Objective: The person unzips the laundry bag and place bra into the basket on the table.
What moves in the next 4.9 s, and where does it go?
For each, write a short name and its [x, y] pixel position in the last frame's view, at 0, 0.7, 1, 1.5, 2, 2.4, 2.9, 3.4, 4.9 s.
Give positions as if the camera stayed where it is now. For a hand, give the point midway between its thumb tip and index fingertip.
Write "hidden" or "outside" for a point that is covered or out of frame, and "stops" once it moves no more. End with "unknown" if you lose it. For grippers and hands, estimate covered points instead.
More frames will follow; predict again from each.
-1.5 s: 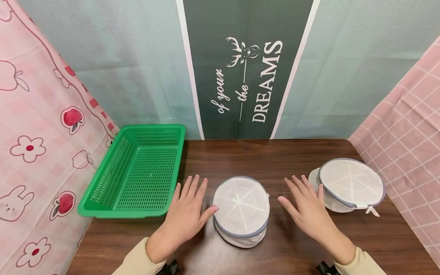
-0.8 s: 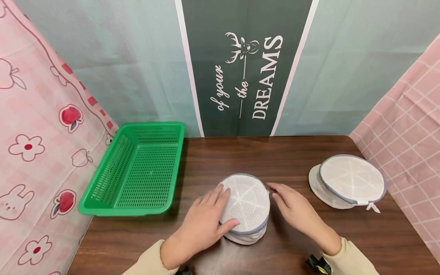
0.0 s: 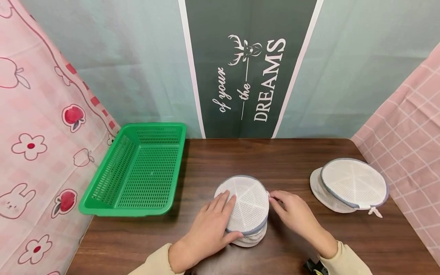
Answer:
right hand: [273, 201] [276, 205] [276, 207] [273, 214] [264, 224] [262, 230] [260, 236] [262, 235] [270, 231]

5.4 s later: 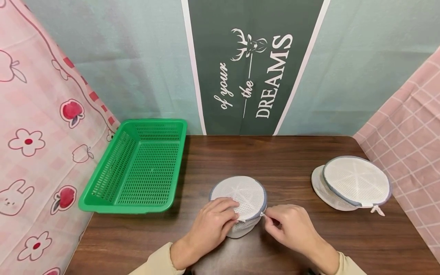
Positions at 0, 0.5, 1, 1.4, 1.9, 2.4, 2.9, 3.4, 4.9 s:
right hand: [279, 225] [283, 219] [281, 223] [277, 226] [275, 225] [278, 222] [282, 215] [283, 208] [278, 214]

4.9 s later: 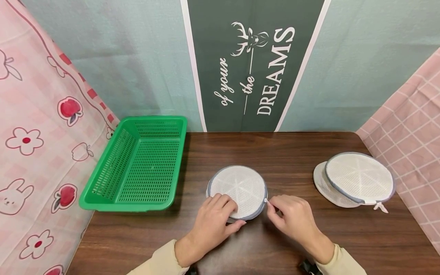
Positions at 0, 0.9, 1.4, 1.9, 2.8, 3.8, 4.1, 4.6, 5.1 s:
right hand: [280, 212] [270, 220] [266, 224] [262, 227] [265, 225] [274, 218] [276, 217] [279, 213] [283, 208]

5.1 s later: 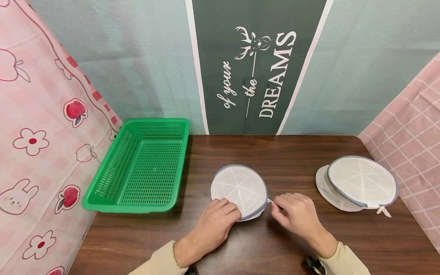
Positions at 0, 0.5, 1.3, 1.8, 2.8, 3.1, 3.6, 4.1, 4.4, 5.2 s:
right hand: [285, 210] [286, 206] [286, 203] [288, 206] [286, 208] [285, 211] [280, 217] [273, 223] [266, 226] [258, 228]

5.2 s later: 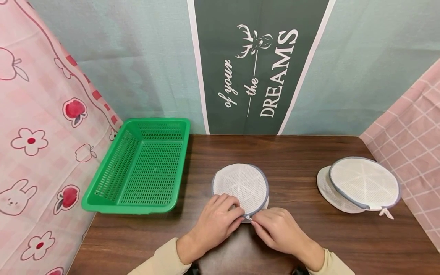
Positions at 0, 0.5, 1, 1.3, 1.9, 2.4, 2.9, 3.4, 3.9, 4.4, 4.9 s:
right hand: [260, 228] [264, 225] [270, 222] [274, 219] [282, 212] [285, 209] [286, 204] [288, 198] [289, 198] [287, 202] [281, 210]

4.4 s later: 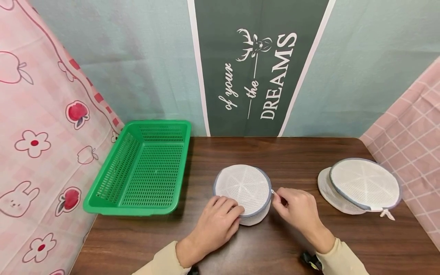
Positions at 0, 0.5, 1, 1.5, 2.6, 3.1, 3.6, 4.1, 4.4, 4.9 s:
right hand: [287, 203] [282, 211] [273, 219] [267, 223] [268, 224] [273, 222] [281, 217] [287, 211] [291, 210] [293, 206]

